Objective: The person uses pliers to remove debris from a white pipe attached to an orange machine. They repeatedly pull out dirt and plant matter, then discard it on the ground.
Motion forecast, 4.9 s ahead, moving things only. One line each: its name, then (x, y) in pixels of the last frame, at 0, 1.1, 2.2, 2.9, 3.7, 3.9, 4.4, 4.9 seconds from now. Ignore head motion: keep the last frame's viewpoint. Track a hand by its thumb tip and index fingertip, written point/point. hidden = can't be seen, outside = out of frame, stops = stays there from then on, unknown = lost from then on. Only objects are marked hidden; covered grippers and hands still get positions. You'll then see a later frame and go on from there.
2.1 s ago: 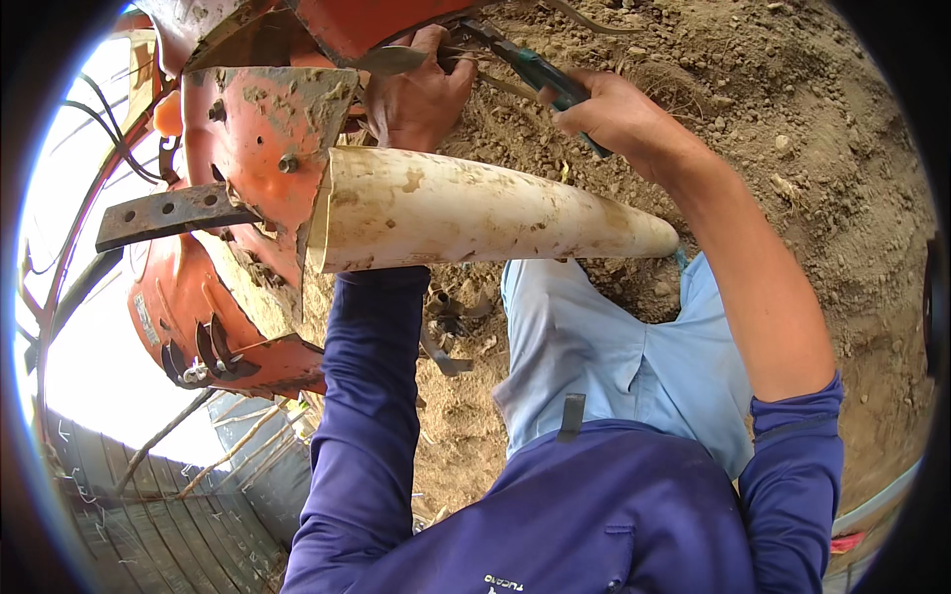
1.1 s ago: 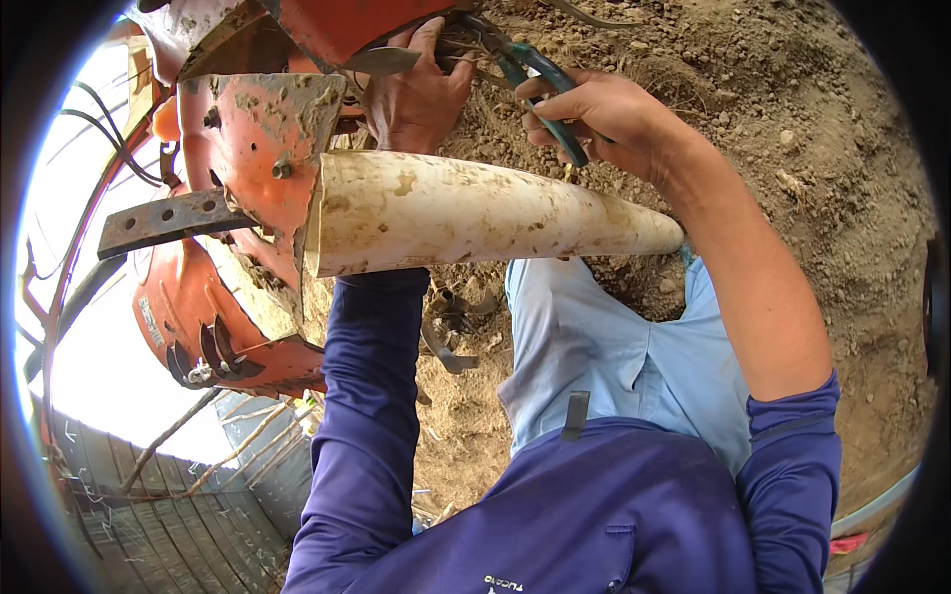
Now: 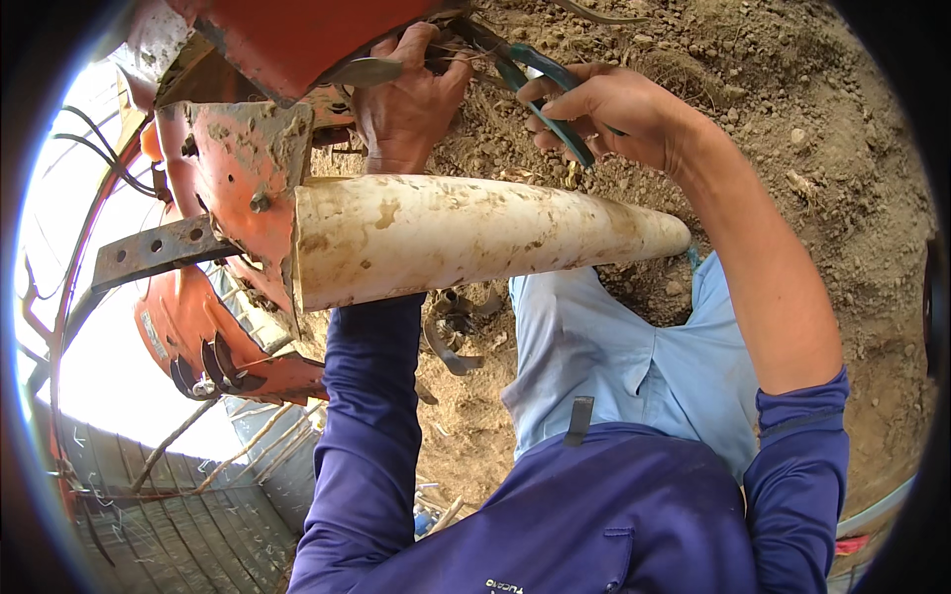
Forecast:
left hand: (456, 60)/(430, 38) (458, 55)/(430, 40) (462, 59)/(420, 22) (439, 61)/(434, 41) (417, 43)/(415, 32) (407, 44)/(398, 38) (454, 57)/(437, 43) (452, 68)/(443, 40)
right hand: (547, 112)/(530, 101) (564, 125)/(547, 102) (576, 112)/(560, 102) (605, 104)/(571, 77) (580, 128)/(556, 112) (590, 120)/(565, 103) (592, 128)/(566, 112) (594, 114)/(561, 98)

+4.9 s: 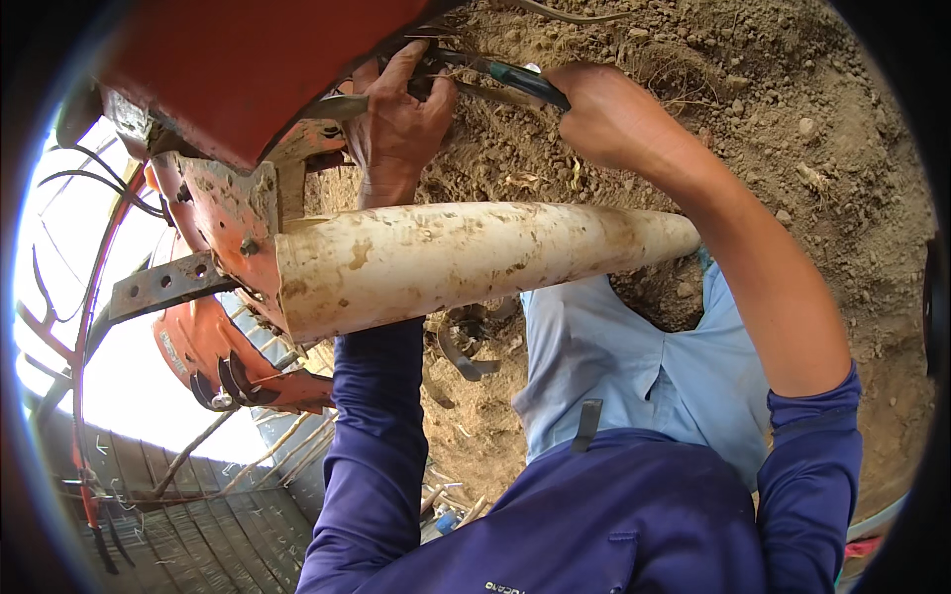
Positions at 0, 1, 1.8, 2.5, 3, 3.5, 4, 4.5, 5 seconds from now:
green-handled pliers: (508, 74) (510, 77) (507, 67) (513, 80) (694, 120) (687, 127) (679, 134) stops
left hand: (440, 81)/(428, 53) (454, 75)/(422, 43) (444, 89)/(434, 66) (460, 73)/(399, 47) (469, 65)/(395, 44) (454, 73)/(422, 80) (452, 65)/(413, 55) (450, 66)/(410, 32) (446, 74)/(414, 79)
right hand: (588, 118)/(554, 102) (542, 133)/(533, 121) (580, 104)/(549, 95) (540, 126)/(527, 121) (727, 147)/(719, 137) (580, 110)/(571, 79) (453, 56)/(462, 48) (494, 64)/(494, 46) (470, 59)/(475, 51)

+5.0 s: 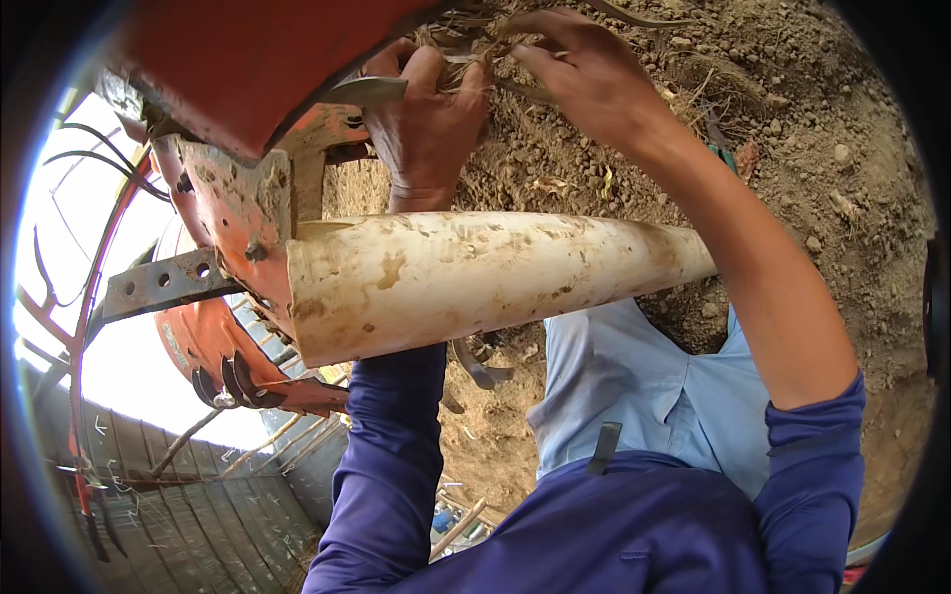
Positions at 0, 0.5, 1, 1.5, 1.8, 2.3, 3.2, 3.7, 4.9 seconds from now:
tiller rotor with curved metal blades: (449, 71) (449, 71) (449, 71) (449, 71) (449, 71) (449, 71) (465, 79) (443, 78) (437, 93)
left hand: (483, 68)/(448, 71) (447, 76)/(438, 37) (458, 70)/(453, 58) (428, 57)/(430, 49) (473, 62)/(464, 29) (486, 58)/(470, 41) (458, 87)/(443, 46) (460, 69)/(421, 64) (459, 65)/(423, 69)
right hand: (511, 53)/(515, 45) (489, 35)/(493, 40) (551, 141)/(560, 151) (473, 31)/(482, 30) (489, 26)/(497, 28) (477, 36)/(473, 39) (505, 141)/(503, 120) (473, 33)/(473, 22) (528, 29)/(519, 17)

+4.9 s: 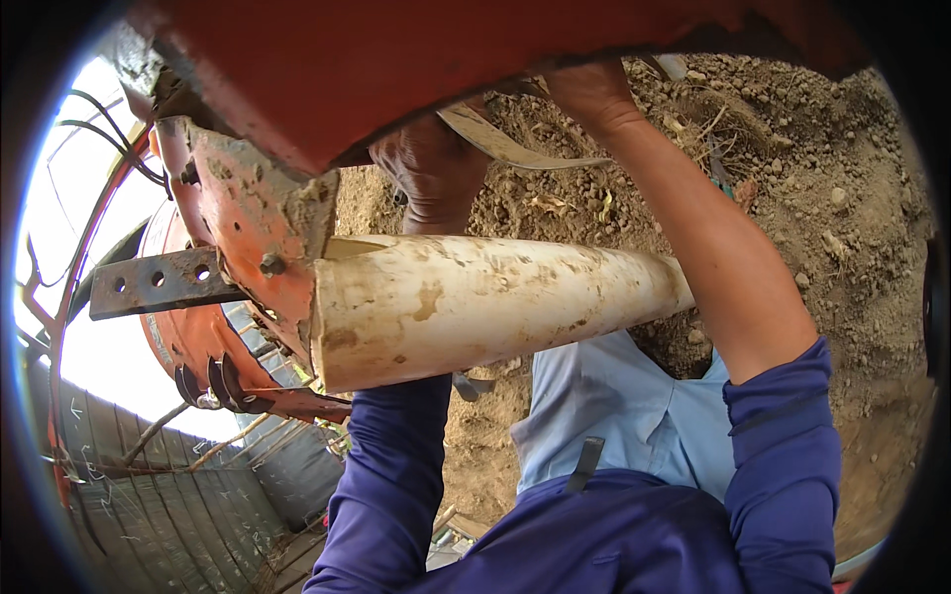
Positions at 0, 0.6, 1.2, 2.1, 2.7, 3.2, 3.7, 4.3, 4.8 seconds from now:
tiller rotor with curved metal blades: (464, 107) (469, 109) (476, 94) (473, 93) (471, 89) (469, 93) (484, 95) (491, 100) (477, 93)
left hand: (485, 79)/(449, 78) (502, 87)/(464, 81) (494, 71)/(456, 68) (494, 75)/(456, 70) (497, 86)/(449, 43) (489, 76)/(447, 50) (504, 96)/(479, 66) (505, 114)/(486, 83) (489, 94)/(447, 82)
right hand: (548, 47)/(540, 34) (548, 39)/(539, 37) (489, 79)/(508, 57) (524, 70)/(517, 52) (494, 93)/(480, 73) (493, 85)/(491, 59) (520, 102)/(508, 69) (499, 71)/(498, 46) (481, 55)/(475, 31)

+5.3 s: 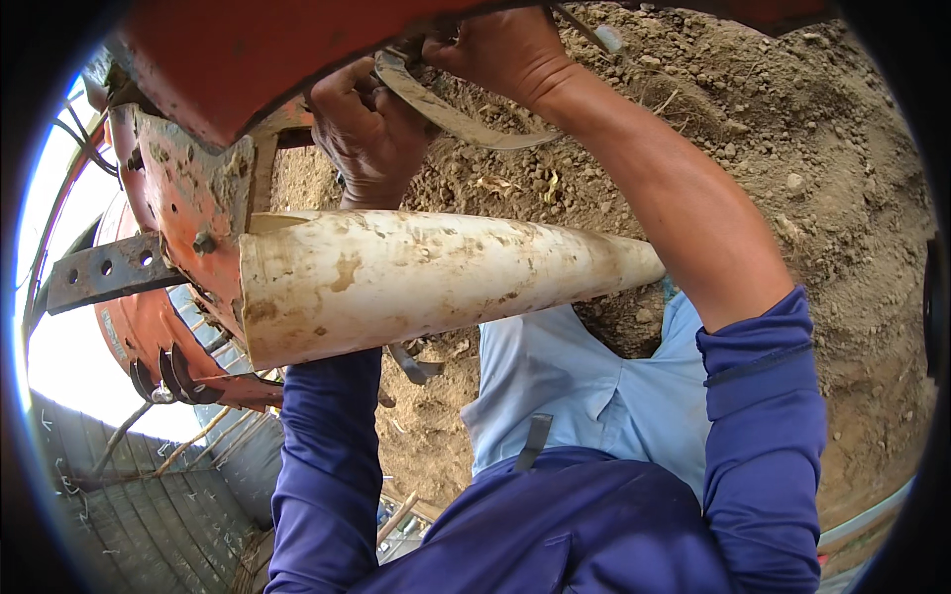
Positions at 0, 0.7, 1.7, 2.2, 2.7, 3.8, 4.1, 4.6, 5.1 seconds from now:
green-handled pliers: (655, 232) (655, 232) (655, 232) (655, 232) (655, 232) (655, 232) (669, 168) (668, 166) (522, 86)
left hand: (386, 78)/(364, 65) (397, 75)/(362, 73) (419, 66)/(373, 69) (402, 62)/(398, 53) (439, 95)/(461, 78) (384, 111)/(335, 75) (373, 99)/(326, 56) (435, 130)/(440, 79) (443, 140)/(462, 94)
right hand: (391, 7)/(382, 1) (422, 41)/(401, 5) (450, 75)/(435, 46) (465, 46)/(478, 48) (384, 27)/(402, 22) (544, 98)/(556, 112) (649, 205)/(668, 180) (684, 223)/(679, 217) (598, 150)/(569, 92)

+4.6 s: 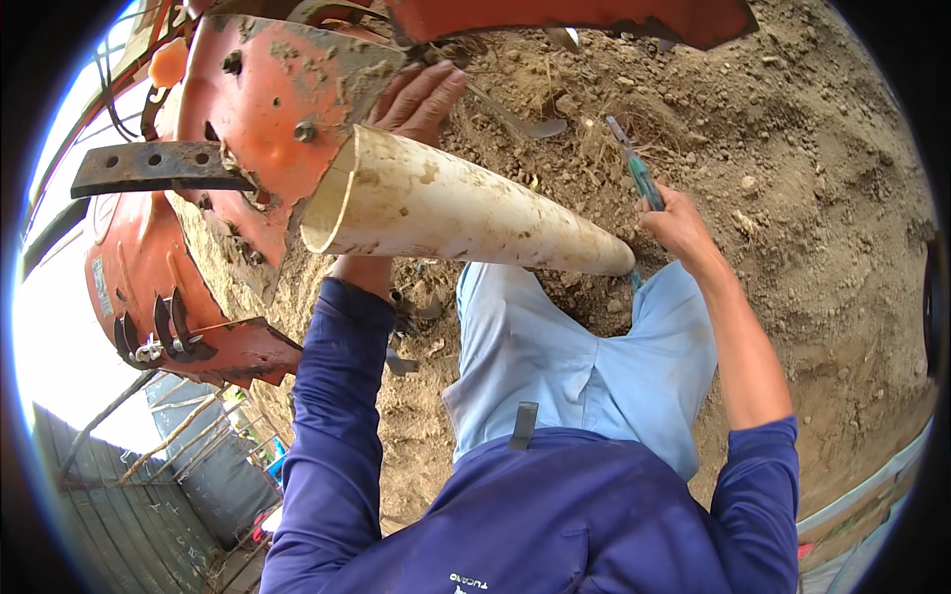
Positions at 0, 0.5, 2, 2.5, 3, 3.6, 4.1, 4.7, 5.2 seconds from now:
green-handled pliers: (637, 166) (538, 85) (596, 163) (617, 196) (666, 329) (742, 241) (723, 237) (571, 108) (532, 75)
tiller rotor with curved metal blades: (452, 68) (449, 62) (436, 55) (445, 59) (460, 62) (434, 55) (478, 72) (437, 60) (428, 58)
bunch of dry plant strands: hidden (470, 50) (490, 58) (501, 78) (579, 183) (646, 110) (641, 122) hidden hidden
left hand: (450, 121)/(465, 77) (453, 131)/(475, 93) (451, 123)/(461, 103) (452, 121)/(463, 110) (455, 117)/(456, 104) (432, 102)/(430, 87) (458, 107)/(470, 65) (455, 107)/(470, 85) (453, 105)/(463, 96)
right hand: (650, 218)/(646, 213) (583, 146)/(562, 100) (627, 213)/(625, 202) (654, 271)/(653, 254) (679, 394)/(674, 388) (757, 313)/(757, 300) (741, 294)/(737, 282) (612, 171)/(588, 145) (568, 128)/(556, 115)

